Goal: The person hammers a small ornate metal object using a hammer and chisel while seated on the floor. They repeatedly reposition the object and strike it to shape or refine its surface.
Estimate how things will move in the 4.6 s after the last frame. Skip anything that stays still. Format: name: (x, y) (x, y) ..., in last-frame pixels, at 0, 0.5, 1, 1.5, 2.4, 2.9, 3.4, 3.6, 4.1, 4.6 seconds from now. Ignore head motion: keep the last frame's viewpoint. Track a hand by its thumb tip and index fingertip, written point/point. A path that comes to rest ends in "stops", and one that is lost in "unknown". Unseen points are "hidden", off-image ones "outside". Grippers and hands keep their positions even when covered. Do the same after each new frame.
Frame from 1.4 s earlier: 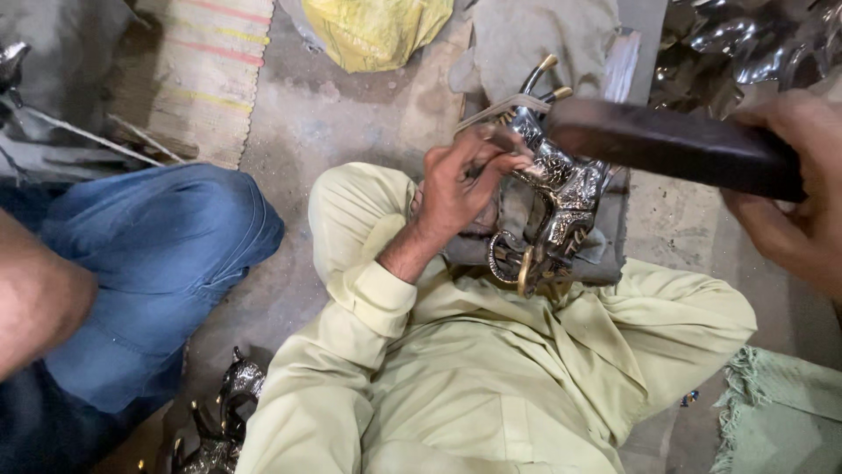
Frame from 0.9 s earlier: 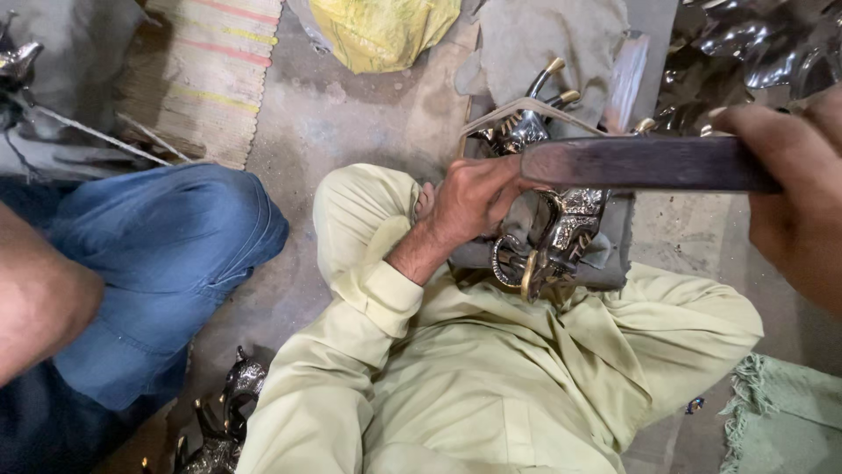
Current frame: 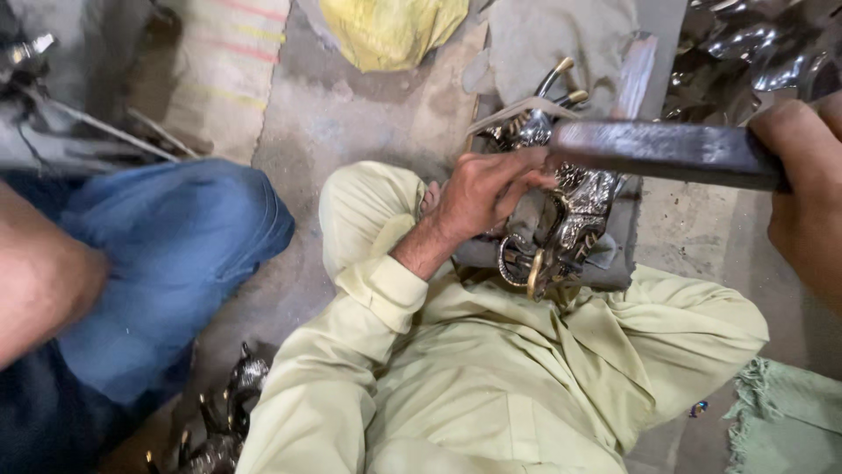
dark wooden striking bar: (668, 151) (671, 157) (691, 174) (658, 140) (660, 104) (656, 119) (639, 114) (648, 97) (633, 122) (636, 112)
small metal chisel: hidden hidden (484, 132) (531, 144) (539, 151) (525, 146) (531, 163) stops
left hand: (526, 175)/(545, 149) (528, 178)/(547, 150) (508, 152)/(502, 126) (524, 167)/(531, 137) (519, 172)/(531, 147) (529, 168)/(522, 151) (530, 173)/(522, 166) (526, 173)/(524, 155) (531, 176)/(531, 164) (534, 177)/(533, 157)
right hand: (765, 169)/(766, 127) (776, 159)/(765, 122) (713, 211)/(719, 176) (697, 163)/(711, 114) (737, 113)/(723, 74) (754, 120)/(727, 81) (737, 106)/(716, 62) (730, 110)/(711, 63) (750, 105)/(722, 75) (731, 116)/(713, 73)

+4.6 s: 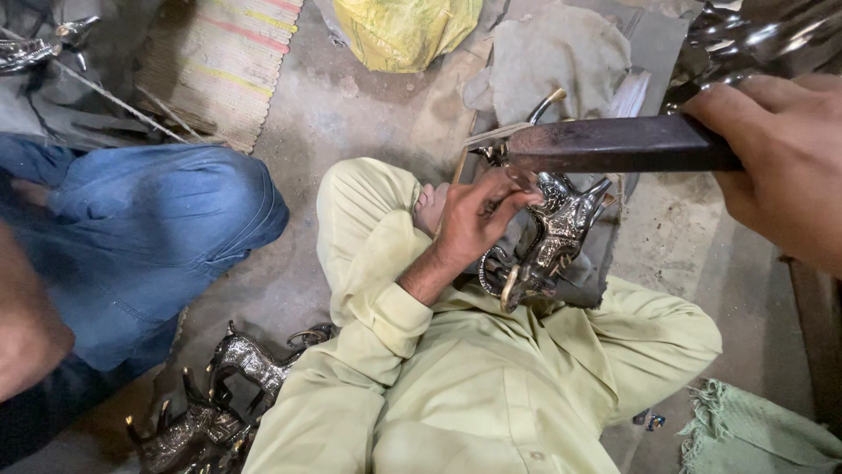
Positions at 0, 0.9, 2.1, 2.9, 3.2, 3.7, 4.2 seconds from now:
dark wooden striking bar: (625, 145) (611, 157) (624, 159) (624, 163) (633, 156) (620, 147) (631, 156)
small metal chisel: (522, 180) hidden hidden hidden hidden (529, 188) (534, 193)
left hand: (524, 195)/(525, 176) (523, 196)/(523, 190) (529, 197)/(521, 198) (529, 200)/(529, 189) (537, 203)/(530, 195) (539, 201)/(530, 186) (538, 201)/(528, 196)
right hand: (711, 159)/(698, 117) (730, 149)/(699, 123) (721, 156)/(709, 127) (709, 150)/(700, 127) (719, 149)/(699, 109) (714, 144)/(686, 110) (711, 148)/(688, 112)

